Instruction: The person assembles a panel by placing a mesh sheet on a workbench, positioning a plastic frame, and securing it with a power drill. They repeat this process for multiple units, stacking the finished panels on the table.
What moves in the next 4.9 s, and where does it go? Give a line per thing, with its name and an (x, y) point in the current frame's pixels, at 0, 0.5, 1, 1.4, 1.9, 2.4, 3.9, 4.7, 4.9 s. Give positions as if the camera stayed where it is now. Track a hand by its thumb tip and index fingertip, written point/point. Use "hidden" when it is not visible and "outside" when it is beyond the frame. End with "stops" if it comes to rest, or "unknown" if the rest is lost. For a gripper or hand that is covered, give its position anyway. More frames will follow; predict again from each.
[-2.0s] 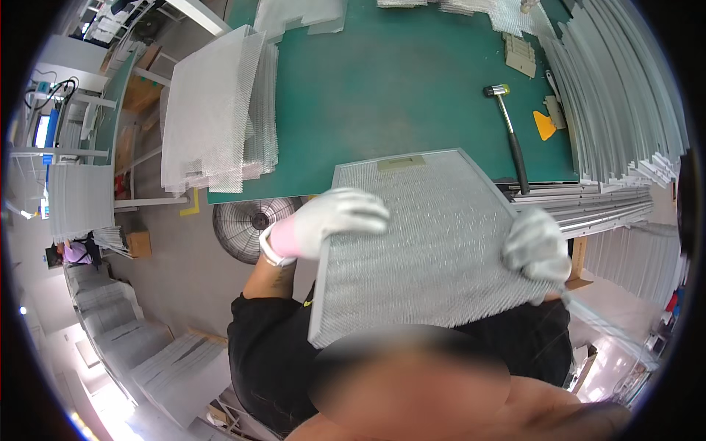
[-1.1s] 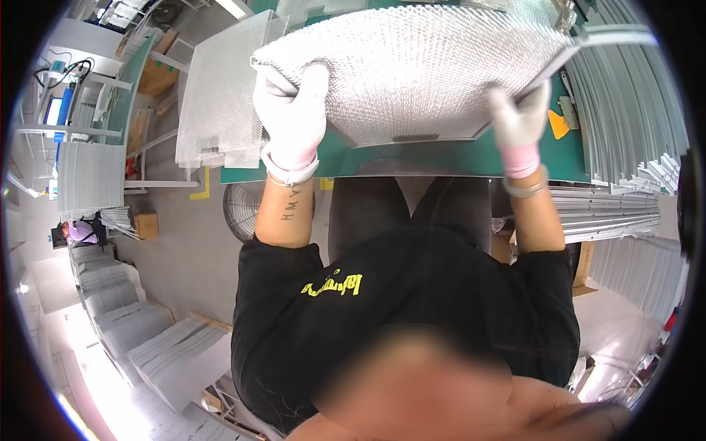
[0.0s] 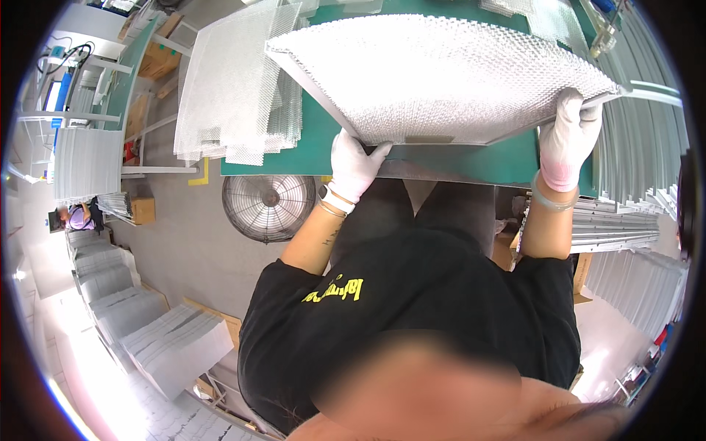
framed metal mesh filter panel: (432, 83) (433, 90) (441, 113) (445, 93) (433, 118) (419, 112) (413, 95) (440, 82) (526, 71)
mallet with black handle: (543, 172) (543, 172) (543, 172) (543, 172) (543, 172) (543, 172) (543, 172) (543, 172) (546, 142)
left hand: (389, 146)/(360, 125) (382, 150)/(361, 131) (363, 113)/(357, 104) (349, 70)/(341, 52) (348, 77)/(320, 36) (354, 49)/(267, 22) (317, 35)/(290, 15) (309, 27)/outside (554, 75)/(607, 59)
right hand: (569, 89)/(571, 67) (579, 105)/(579, 85) (580, 124)/(585, 98) (565, 85)/(585, 33) (542, 95)/(500, 60) (491, 65)/(429, 34) (495, 52)/(435, 11) (558, 123)/(577, 101) (537, 152)/(546, 138)

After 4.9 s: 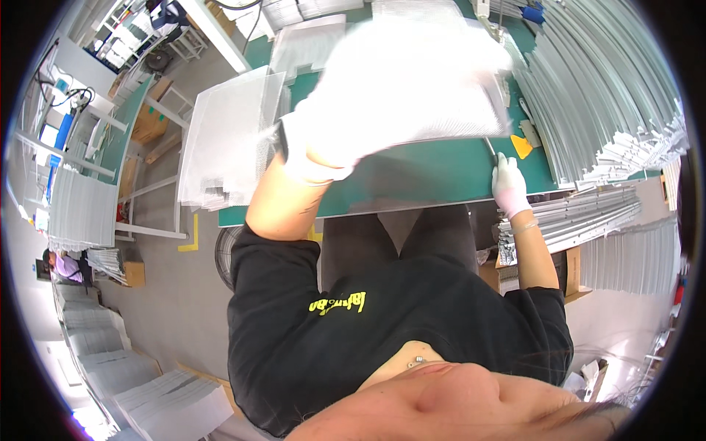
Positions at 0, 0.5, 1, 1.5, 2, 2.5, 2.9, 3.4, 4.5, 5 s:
framed metal mesh filter panel: (430, 88) (382, 121) (385, 123) (385, 123) (384, 130) (382, 117) (387, 115) (378, 110) (389, 176) (391, 199)
mallet with black handle: (493, 152) (635, 138) (630, 156) (524, 160) (497, 157) stops
power drill with screw feeder: outside outside outside outside (482, 2) (534, 44) (525, 41) (491, 43) (608, 144) hidden
left hand: (451, 84)/(480, 55) (486, 138)/(478, 105) (483, 136)/(478, 96) (481, 140)/(480, 102) (485, 145)/(472, 149) (488, 114)/(479, 118) (484, 120)/(485, 114) (492, 124)/(486, 115) (410, 247)/(401, 245) (366, 158)/(351, 138)
right hand: (494, 168)/(499, 154) (622, 173)/(637, 129) (593, 180)/(618, 137) (528, 190)/(524, 156) unknown

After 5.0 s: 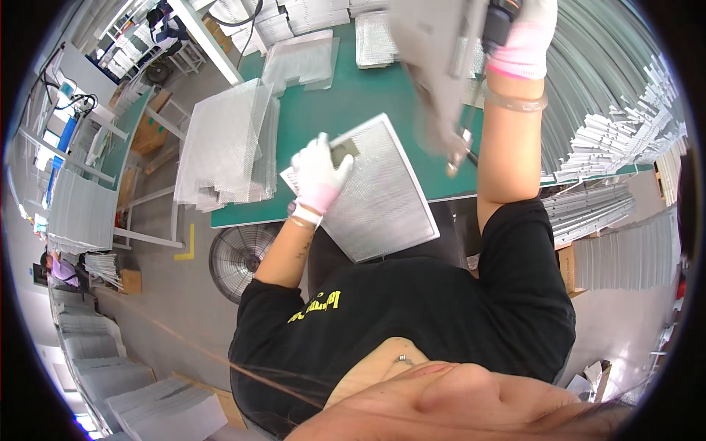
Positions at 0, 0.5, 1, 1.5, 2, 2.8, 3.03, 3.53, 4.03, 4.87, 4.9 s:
framed metal mesh filter panel: (370, 193) (409, 218) (392, 203) (392, 203) (392, 203) (403, 208) (400, 210) (388, 206) (396, 210) (417, 219) (407, 216)
power drill with screw feeder: (458, 50) (441, 69) (418, 97) (430, 79) (464, 67) (443, 98) (420, 106) (414, 110) (382, 125) (408, 128) (402, 113)
left hand: (350, 159)/(336, 140) (400, 189)/(388, 175) (362, 149)/(358, 114) (362, 97)/(364, 75) (401, 130)/(404, 108) (400, 214)/(387, 206) (399, 220)/(394, 202) (377, 221)/(386, 205) (399, 222)/(395, 203) (403, 220)/(406, 195) (403, 218)/(405, 191)
right hand: outside outside (481, 46)/(449, 52) (512, 20)/(475, 33) outside (535, 10)/outside (502, 6)/(448, 14) (494, 21)/(437, 49) (450, 77)/(396, 90) (444, 73)/(389, 63) (449, 69)/(393, 56)

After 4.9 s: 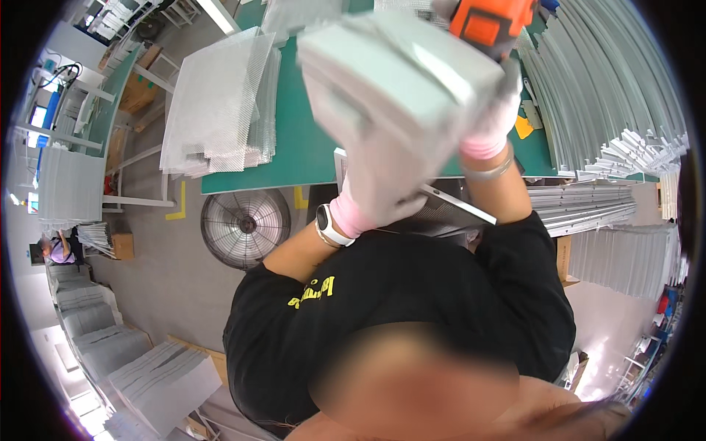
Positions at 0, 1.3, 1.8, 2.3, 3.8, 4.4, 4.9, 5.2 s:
power drill with screw feeder: (425, 77) outside stops
notched mesh sheet: (207, 101) (207, 101) (207, 101) (210, 91) (197, 107) (303, 72) (412, 85) (387, 80)
notched mesh sheet: hidden hidden hidden hidden (240, 102) (288, 83) (360, 123) (367, 124)
left hand: (418, 197)/(425, 169) (238, 139)/(210, 134) (242, 143)/(215, 139) (208, 133)/(192, 134) (221, 180)/(232, 152) (348, 167)/(359, 139) (336, 164)/(331, 140) (340, 158)/(321, 131)

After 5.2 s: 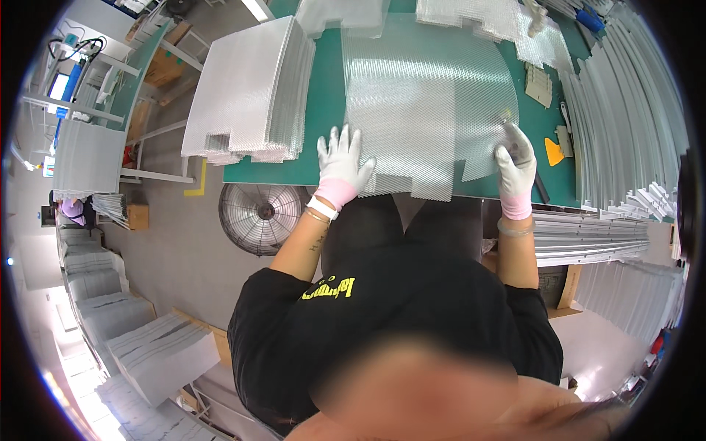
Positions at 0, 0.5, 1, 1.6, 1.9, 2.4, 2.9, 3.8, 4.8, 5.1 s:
notched mesh sheet: (430, 94) (406, 116) (402, 121) (412, 100) (412, 100) (412, 100) (412, 100) hidden hidden hidden
notched mesh sheet: hidden hidden hidden (469, 14) (469, 14) (470, 3) (472, 18) (409, 110) (398, 104) (398, 104)
left hand: (369, 159)/(352, 129) (365, 165)/(335, 129) (366, 169)/(342, 136) (366, 169)/(356, 131) (378, 155)/(372, 122) (376, 143)/(368, 123) (380, 119)/(360, 85) (377, 129)/(361, 101) (379, 139)/(377, 113) (379, 144)/(378, 117)
right hand: (496, 148)/(504, 122) (455, 174)/(464, 147) (447, 175)/(456, 152) (460, 150)/(465, 134) (513, 25)/(528, 29) outside (541, 42)/(542, 30) (453, 147)/(462, 125) (381, 22)/(382, 16) (376, 16)/(389, 5)

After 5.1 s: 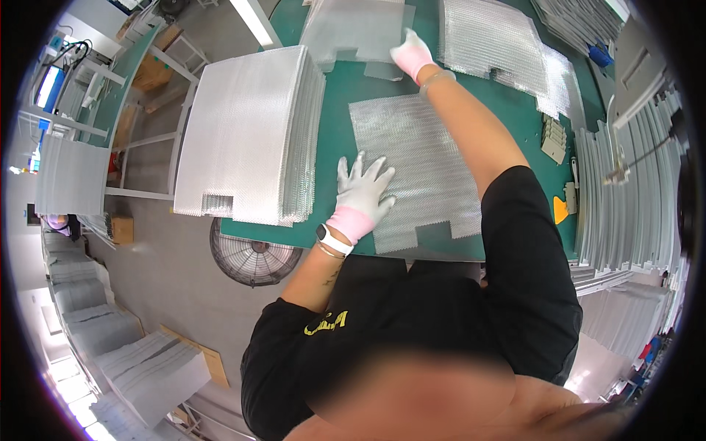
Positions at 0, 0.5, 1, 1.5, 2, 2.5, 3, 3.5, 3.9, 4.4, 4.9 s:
notched mesh sheet: (353, 31) (351, 24) (425, 103) (428, 146) (416, 181) (240, 119) (249, 134) (440, 162) (420, 167) stops
notched mesh sheet: hidden hidden hidden hidden hidden (240, 103) (219, 124) (239, 131) stops
left hand: (391, 199)/(391, 169) (389, 196)/(391, 167) (339, 186)/(348, 143) (380, 204)/(364, 186) (365, 221)/(341, 192) (203, 172)/(163, 149) (173, 171)/(141, 150) (392, 213)/(379, 175) (381, 203)/(369, 175) stops
right hand: (393, 47)/(408, 34) (380, 18)/outside (498, 113)/(505, 80) (485, 214)/(507, 173) (484, 206)/(504, 178) (323, 146)/(341, 84) (295, 134)/(315, 68) (495, 207)/(504, 180) (469, 202)/(472, 182) (464, 203)/(466, 184) (470, 203)/(473, 187)

